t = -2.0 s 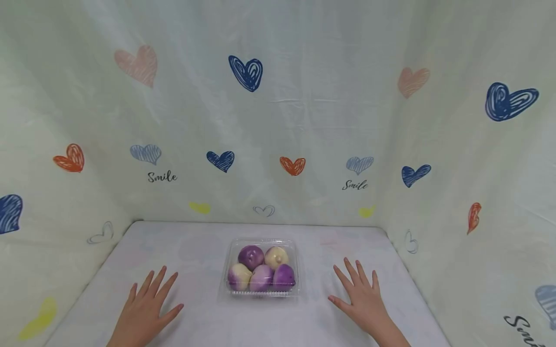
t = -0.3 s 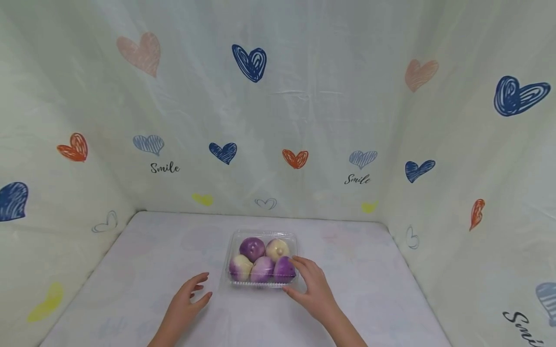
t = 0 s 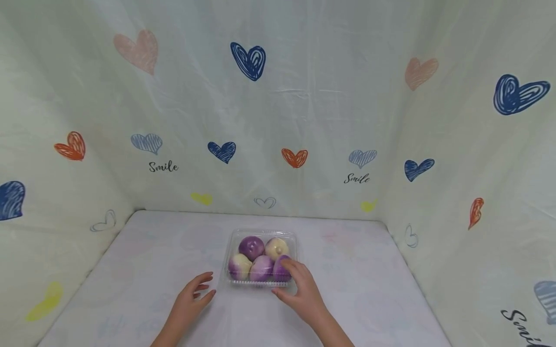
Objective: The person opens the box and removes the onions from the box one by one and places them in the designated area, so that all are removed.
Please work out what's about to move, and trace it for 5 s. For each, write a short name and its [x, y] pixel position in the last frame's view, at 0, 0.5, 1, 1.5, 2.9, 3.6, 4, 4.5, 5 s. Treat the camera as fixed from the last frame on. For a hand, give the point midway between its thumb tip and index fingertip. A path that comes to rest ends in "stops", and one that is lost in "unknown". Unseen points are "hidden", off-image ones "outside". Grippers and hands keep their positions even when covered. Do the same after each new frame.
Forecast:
clear plastic clamshell box: [261, 258] [261, 258] [263, 258] [270, 259] [276, 258] stops
purple onion: [281, 269] [281, 269] [287, 266] [294, 261] [299, 256] stops
left hand: [209, 286] [216, 281] [220, 284] [231, 291] [247, 300] stops
right hand: [273, 280] [256, 292] [254, 298] [257, 301] [252, 305] [249, 302] stops

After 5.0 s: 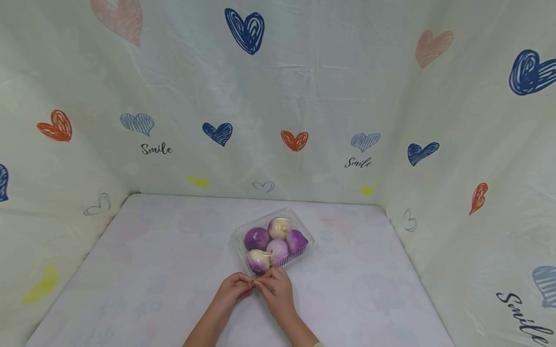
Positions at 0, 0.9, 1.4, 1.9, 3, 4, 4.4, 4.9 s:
clear plastic clamshell box: [273, 244] [271, 243] [271, 243] [265, 246] [246, 243] stops
purple onion: [296, 241] [295, 240] [294, 240] [289, 246] [267, 254] stops
cream-white onion: [279, 228] [277, 228] [277, 227] [274, 231] [263, 235] stops
left hand: [249, 286] [249, 287] [247, 284] [232, 283] [200, 261] [237, 277] [259, 283] [266, 281]
right hand: [250, 285] [250, 284] [249, 282] [266, 276] [280, 277] [273, 277] stops

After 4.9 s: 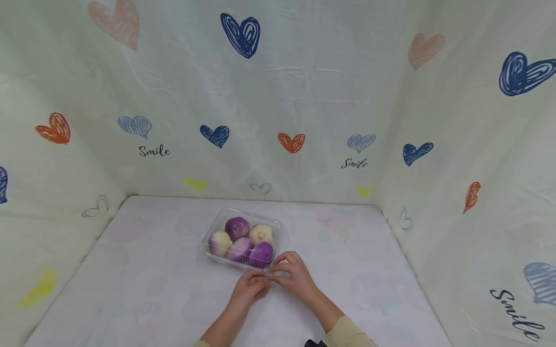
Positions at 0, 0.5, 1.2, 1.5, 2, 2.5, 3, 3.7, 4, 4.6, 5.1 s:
clear plastic clamshell box: [242, 241] [241, 241] [240, 240] [240, 240] [240, 239] [239, 240] [238, 244] [238, 250] [238, 249] [239, 249] [238, 256]
purple onion: [261, 254] [257, 256] [254, 256] [254, 256] [253, 255] [253, 257] [257, 259] [257, 266] [258, 266] [259, 266] [260, 279]
cream-white onion: [261, 234] [259, 236] [259, 237] [259, 236] [259, 236] [258, 236] [259, 238] [257, 244] [257, 245] [256, 245] [254, 255]
left hand: [263, 281] [258, 282] [253, 282] [252, 281] [251, 281] [249, 281] [212, 274] [195, 264] [197, 268] [198, 272] [196, 282]
right hand: [266, 278] [261, 281] [255, 280] [255, 280] [254, 279] [256, 276] [266, 271] [273, 256] [277, 236] [279, 206] [278, 196]

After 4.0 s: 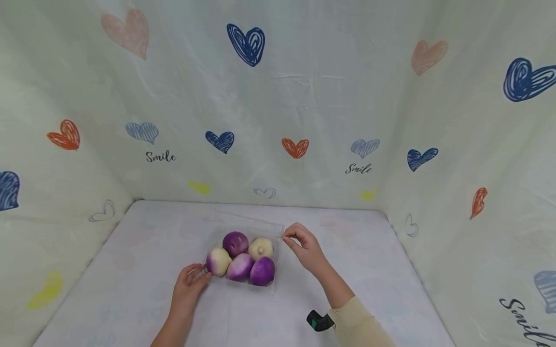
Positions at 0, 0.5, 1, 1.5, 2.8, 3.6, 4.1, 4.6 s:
clear plastic clamshell box: [242, 254] [243, 253] [242, 261] stops
purple onion: [262, 271] [263, 271] [264, 284] stops
left hand: [201, 273] [202, 277] [200, 286] [199, 295] [199, 295] [202, 292] [203, 290] [203, 287]
right hand: [281, 241] [283, 211] [282, 201] [278, 204] [268, 218] [254, 250] [256, 277] [257, 288]

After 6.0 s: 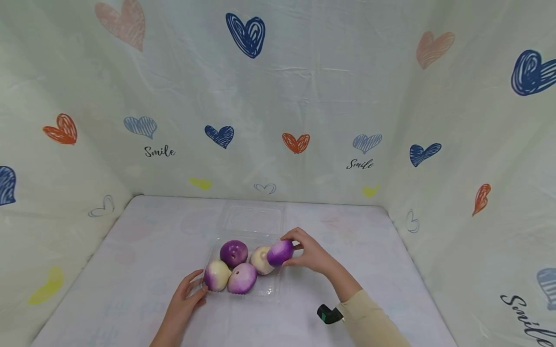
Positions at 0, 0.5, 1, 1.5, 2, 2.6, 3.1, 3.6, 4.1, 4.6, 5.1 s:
purple onion: [281, 253] [295, 243] [300, 240] [298, 240] [295, 238] [291, 238] stops
right hand: [279, 255] [293, 246] [299, 243] [296, 244] [291, 240] [288, 241] [287, 241] [288, 238] [276, 235] [260, 253] [256, 263]

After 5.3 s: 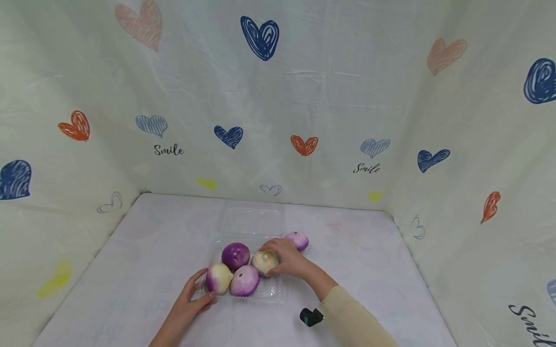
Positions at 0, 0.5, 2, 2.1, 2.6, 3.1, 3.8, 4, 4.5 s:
cream-white onion: [265, 262] [263, 261] [278, 239] [282, 238] [306, 237] [322, 239] [320, 247] stops
right hand: [261, 266] [259, 265] [272, 242] [277, 241] [301, 237] [318, 240] [316, 246] stops

